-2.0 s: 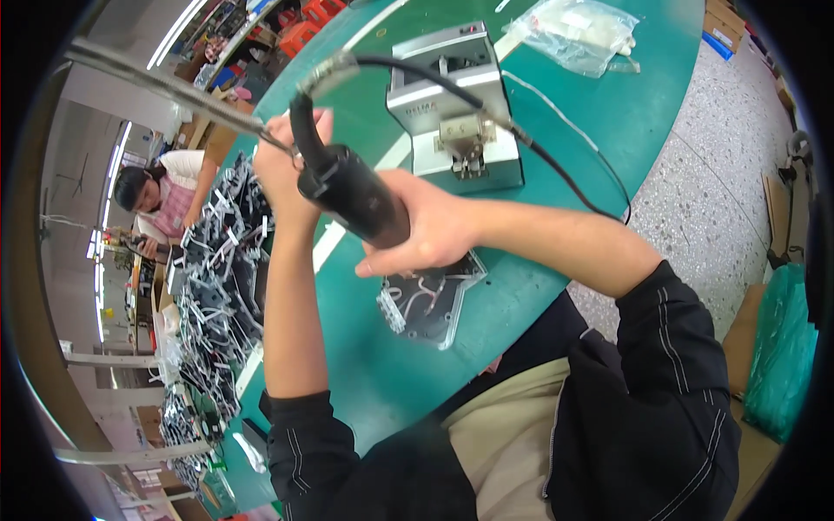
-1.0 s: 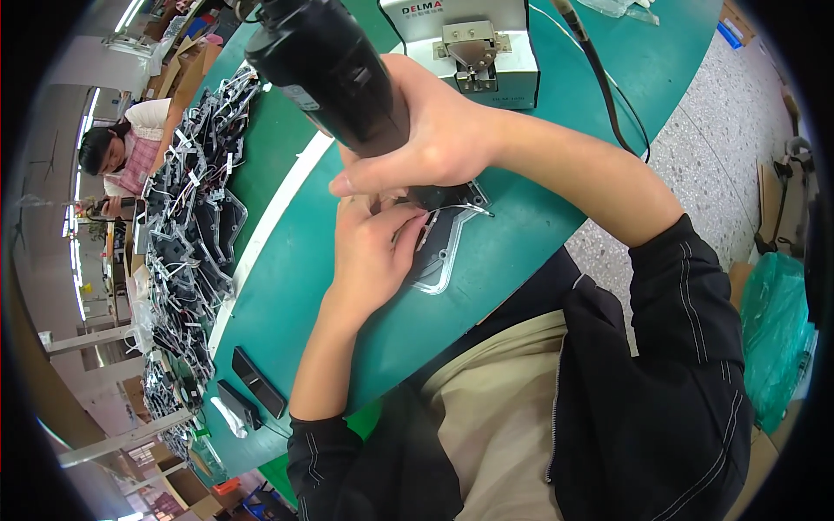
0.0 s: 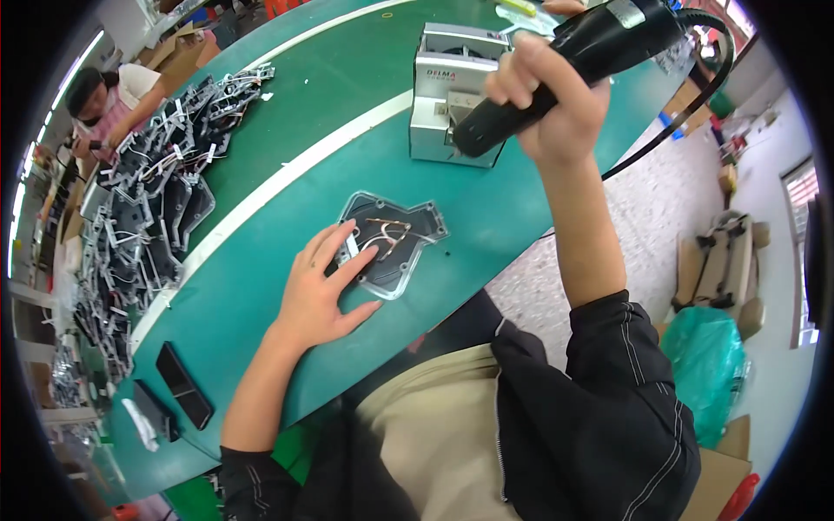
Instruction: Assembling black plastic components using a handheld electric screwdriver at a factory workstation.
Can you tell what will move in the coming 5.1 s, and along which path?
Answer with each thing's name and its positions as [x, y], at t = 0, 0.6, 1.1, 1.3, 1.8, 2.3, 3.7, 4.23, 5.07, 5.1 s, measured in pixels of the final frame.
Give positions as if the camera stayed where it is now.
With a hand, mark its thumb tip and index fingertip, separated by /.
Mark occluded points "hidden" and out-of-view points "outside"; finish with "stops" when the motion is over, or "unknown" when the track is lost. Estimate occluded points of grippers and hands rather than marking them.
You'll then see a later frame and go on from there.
black electric screwdriver: [571, 65] [493, 32] [483, 38] [481, 35] [482, 55] [520, 53] [647, 206] [633, 219] [639, 199] [639, 199]
left hand: [370, 302]/[375, 252] [371, 309]/[376, 268] [359, 295]/[351, 258] [368, 257]/[369, 239] [438, 188]/[442, 179] [460, 173]/[461, 155] [485, 244]/[492, 223] [465, 215]/[469, 210] [480, 238]/[481, 232] [477, 240]/[476, 236]
right hand: [495, 50]/[507, 45] [453, 21]/[471, 14] [442, 27]/[463, 12] [439, 31]/[459, 13] [433, 56]/[456, 36] [465, 48]/[489, 14] [630, 180]/[659, 143] [594, 205]/[634, 174] [602, 182]/[636, 140] [599, 184]/[633, 141]

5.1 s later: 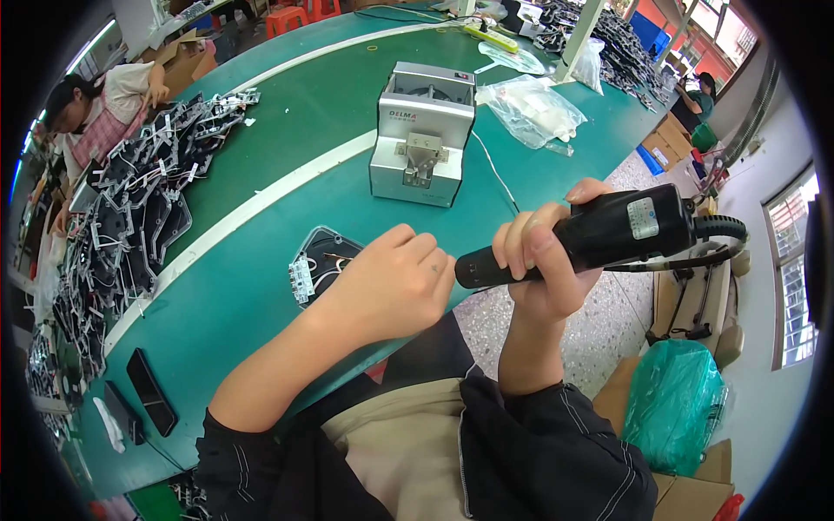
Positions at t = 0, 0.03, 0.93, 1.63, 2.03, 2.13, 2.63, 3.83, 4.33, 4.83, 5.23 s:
black electric screwdriver: [580, 240] [580, 240] [564, 255] [560, 210] [526, 125] [503, 79] [471, 80] [359, 201] [361, 196] [315, 208] [301, 192]
left hand: [429, 274]/[430, 268] [426, 276]/[425, 272] [399, 82]/[390, 85] [392, 85]/[394, 83] [311, 279]/[311, 254] [302, 301]/[302, 273] [307, 310]/[302, 272] [331, 337]/[331, 298] [334, 333]/[333, 296] [332, 335]/[333, 296] [331, 324]/[329, 275]
right hand: [540, 223]/[581, 181] [537, 225]/[577, 182] [486, 258]/[532, 220] [497, 210]/[537, 173] [487, 108]/[512, 88] [460, 61]/[487, 51] [422, 78]/[453, 61] [337, 160]/[334, 130] [341, 156]/[340, 126] [302, 180]/[293, 171] [294, 188]/[273, 156]

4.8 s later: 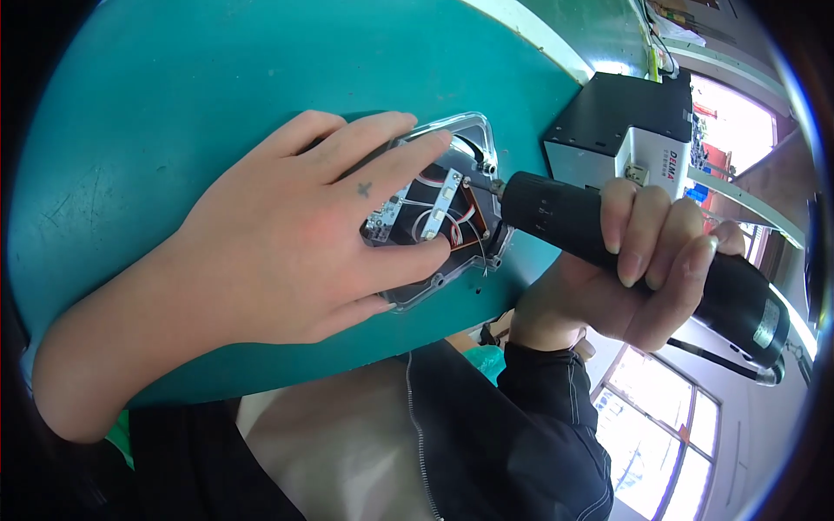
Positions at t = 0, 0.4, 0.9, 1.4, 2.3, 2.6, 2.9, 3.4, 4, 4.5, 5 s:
black electric screwdriver: [641, 250] [674, 237] [682, 234] [673, 223] [706, 241] [672, 336] [619, 328] [609, 325] [606, 336] [601, 334] [590, 363]
black plastic housing with wires and LED strips: [440, 211] [445, 210] [450, 206] [450, 209] [426, 225] [431, 224] [418, 222] stops
left hand: [362, 299]/[418, 255] [364, 273]/[436, 215] [386, 254]/[453, 164] [379, 255]/[446, 201] [340, 266]/[411, 216] [351, 266]/[423, 209] [354, 265]/[417, 202] [350, 277]/[420, 209] stops
right hand: [704, 256]/[724, 254] [661, 180]/[735, 159] [660, 194]/[704, 149] [703, 212]/[744, 167] [704, 192]/[722, 196] [699, 338]/[742, 301] [629, 364]/[701, 312] [620, 381]/[695, 330] [618, 390]/[681, 343] [603, 393]/[681, 344] [560, 429]/[630, 382]

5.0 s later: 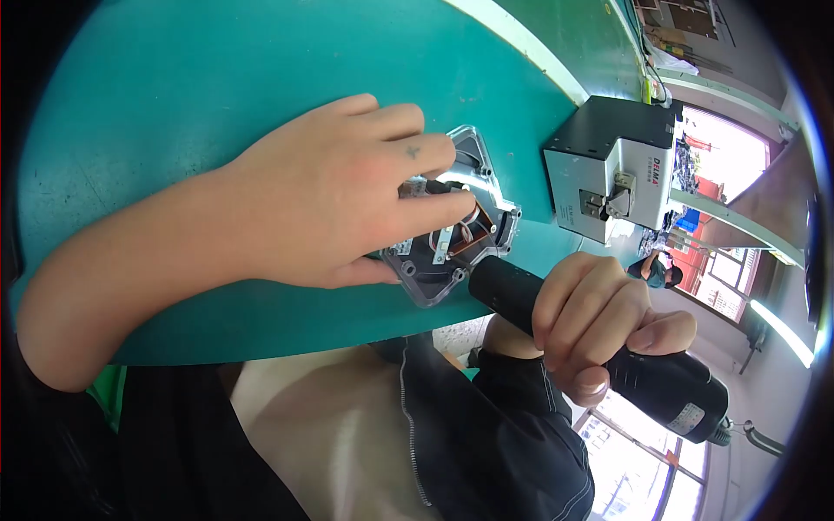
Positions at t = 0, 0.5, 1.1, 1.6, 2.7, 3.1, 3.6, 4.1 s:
black electric screwdriver: [606, 341] [643, 335] [591, 368] [616, 319] [619, 348] [679, 375] stops
black plastic housing with wires and LED strips: [447, 219] [457, 215] hidden [64, 421] hidden hidden hidden hidden
right hand: [589, 394]/[645, 350] [638, 328]/[678, 302] [561, 307]/[594, 275] [579, 242]/[591, 240] [530, 261]/[569, 255] [510, 326]/[563, 343] unknown

